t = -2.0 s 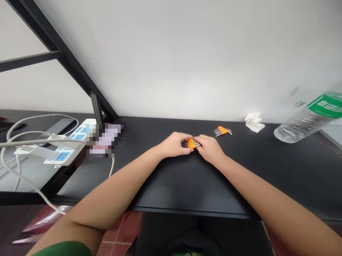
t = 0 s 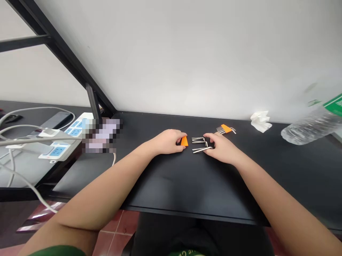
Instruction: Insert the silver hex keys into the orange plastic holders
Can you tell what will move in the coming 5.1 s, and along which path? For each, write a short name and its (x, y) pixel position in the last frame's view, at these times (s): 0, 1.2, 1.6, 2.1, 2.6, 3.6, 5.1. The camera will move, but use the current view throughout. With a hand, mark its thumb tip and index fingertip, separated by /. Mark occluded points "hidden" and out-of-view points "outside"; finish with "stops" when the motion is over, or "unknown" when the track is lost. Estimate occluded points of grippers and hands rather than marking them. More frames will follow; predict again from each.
left hand: (183, 147)/(180, 145) (183, 148)/(183, 145) (184, 147)/(184, 144) (187, 146)/(186, 142) (187, 145)/(190, 138) (188, 152)/(188, 142) (157, 233)/(154, 236)
right hand: (205, 149)/(202, 138) (206, 143)/(203, 145) (207, 145)/(204, 149) (211, 144)/(209, 148) (214, 142)/(208, 144) (209, 144)/(209, 142) unknown

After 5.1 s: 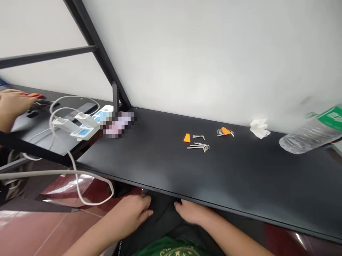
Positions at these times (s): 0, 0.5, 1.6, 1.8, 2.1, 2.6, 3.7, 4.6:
left hand: (153, 209)/(150, 212) (194, 134)/(194, 130) (188, 141)/(189, 134) stops

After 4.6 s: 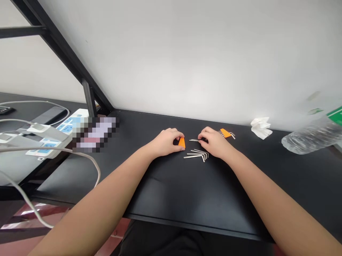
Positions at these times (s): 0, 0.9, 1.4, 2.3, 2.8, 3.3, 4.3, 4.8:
orange plastic hex key holder: (182, 143) (177, 149) (182, 141) (181, 140) (187, 144) (189, 144) (175, 129) (179, 136)
largest silver hex key: (193, 156) (193, 159) (194, 147) (194, 145) (190, 149) (189, 149) (176, 134) (181, 141)
large silver hex key: (196, 154) (196, 154) (196, 154) (196, 154) (196, 154) (195, 153) (195, 151) (189, 139)
left hand: (184, 148)/(185, 139) (178, 155)/(179, 145) (184, 149)/(184, 136) (185, 148)/(184, 135) (190, 152)/(190, 141) (190, 151)/(195, 143) (175, 134)/(173, 130) (180, 143)/(181, 135)
right hand: (201, 141)/(199, 141) (200, 159)/(201, 162) (204, 151)/(203, 153) (204, 146)/(200, 150) (198, 149)/(195, 152) (190, 149)/(193, 146) (203, 155)/(203, 158) (197, 141)/(195, 145)

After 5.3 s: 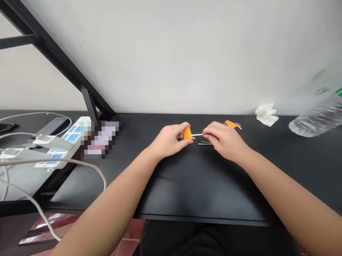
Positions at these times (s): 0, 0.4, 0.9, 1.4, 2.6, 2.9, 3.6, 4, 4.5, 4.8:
orange plastic hex key holder: (188, 134) (193, 139) (194, 134) (183, 134) (192, 139) (193, 139) (200, 144) (189, 140) (190, 142) (193, 144)
largest silver hex key: (190, 139) (193, 139) (196, 140) hidden (194, 144) (196, 144) hidden hidden hidden hidden
medium silver hex key: (205, 144) (205, 144) (205, 144) (206, 145) (200, 138) (199, 139) hidden hidden hidden hidden
left hand: (192, 141)/(190, 133) (197, 146)/(192, 142) (199, 143)/(197, 133) (188, 141)/(187, 134) (198, 149)/(197, 139) (200, 149)/(199, 136) (203, 152)/(202, 144) (189, 148)/(194, 137) (190, 149)/(194, 141) (194, 150)/(195, 145)
right hand: (208, 134)/(204, 138) (205, 141)/(196, 143) (202, 136)/(198, 137) (214, 146)/(214, 150) (211, 137)/(203, 143) (207, 137)/(203, 141) (202, 136)/(198, 144) (214, 144)/(213, 147) (210, 147)/(211, 149) (207, 143)/(205, 147)

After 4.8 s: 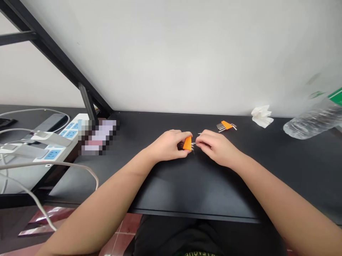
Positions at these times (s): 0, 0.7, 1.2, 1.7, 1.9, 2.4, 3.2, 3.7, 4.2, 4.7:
small silver hex key: hidden hidden hidden hidden hidden (203, 134) (204, 138) (195, 141) (195, 140) (197, 143)
left hand: (188, 150)/(190, 145) (190, 151)/(191, 143) (192, 149)/(195, 139) (193, 152)/(197, 141) (194, 152)/(198, 142) (186, 147)/(190, 135) (187, 147)/(192, 136) (188, 149)/(193, 137) (189, 151)/(193, 139) (194, 153)/(201, 142)
right hand: (201, 143)/(199, 148) (202, 142)/(198, 147) (201, 135)/(200, 137) (200, 138)/(203, 143) (195, 143)/(200, 147) (212, 137)/(211, 140) (213, 140)/(211, 142) (204, 144)/(203, 147) (203, 141)/(200, 145) (200, 145)/(200, 148)

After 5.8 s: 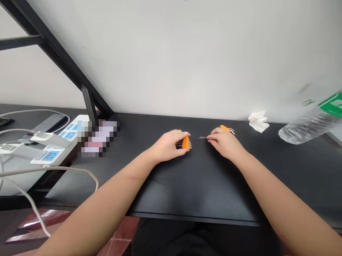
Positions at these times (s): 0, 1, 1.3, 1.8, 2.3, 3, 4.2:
orange plastic hex key holder: (185, 143) (188, 145) (189, 146) (192, 149) (192, 148) (189, 144) (192, 149)
smallest silver hex key: (203, 137) (196, 141) (196, 142) (200, 144) (204, 138) (196, 141) (197, 142)
left hand: (186, 149)/(191, 137) (189, 152)/(193, 139) (189, 153)/(193, 140) (194, 154)/(198, 142) (193, 155)/(198, 141) (186, 150)/(195, 138) (191, 155)/(197, 145)
right hand: (210, 139)/(207, 141) (203, 144)/(201, 148) (203, 144)/(200, 148) (201, 145)/(205, 145) (204, 137)/(206, 139) (203, 146)/(203, 147) (202, 145)/(202, 149)

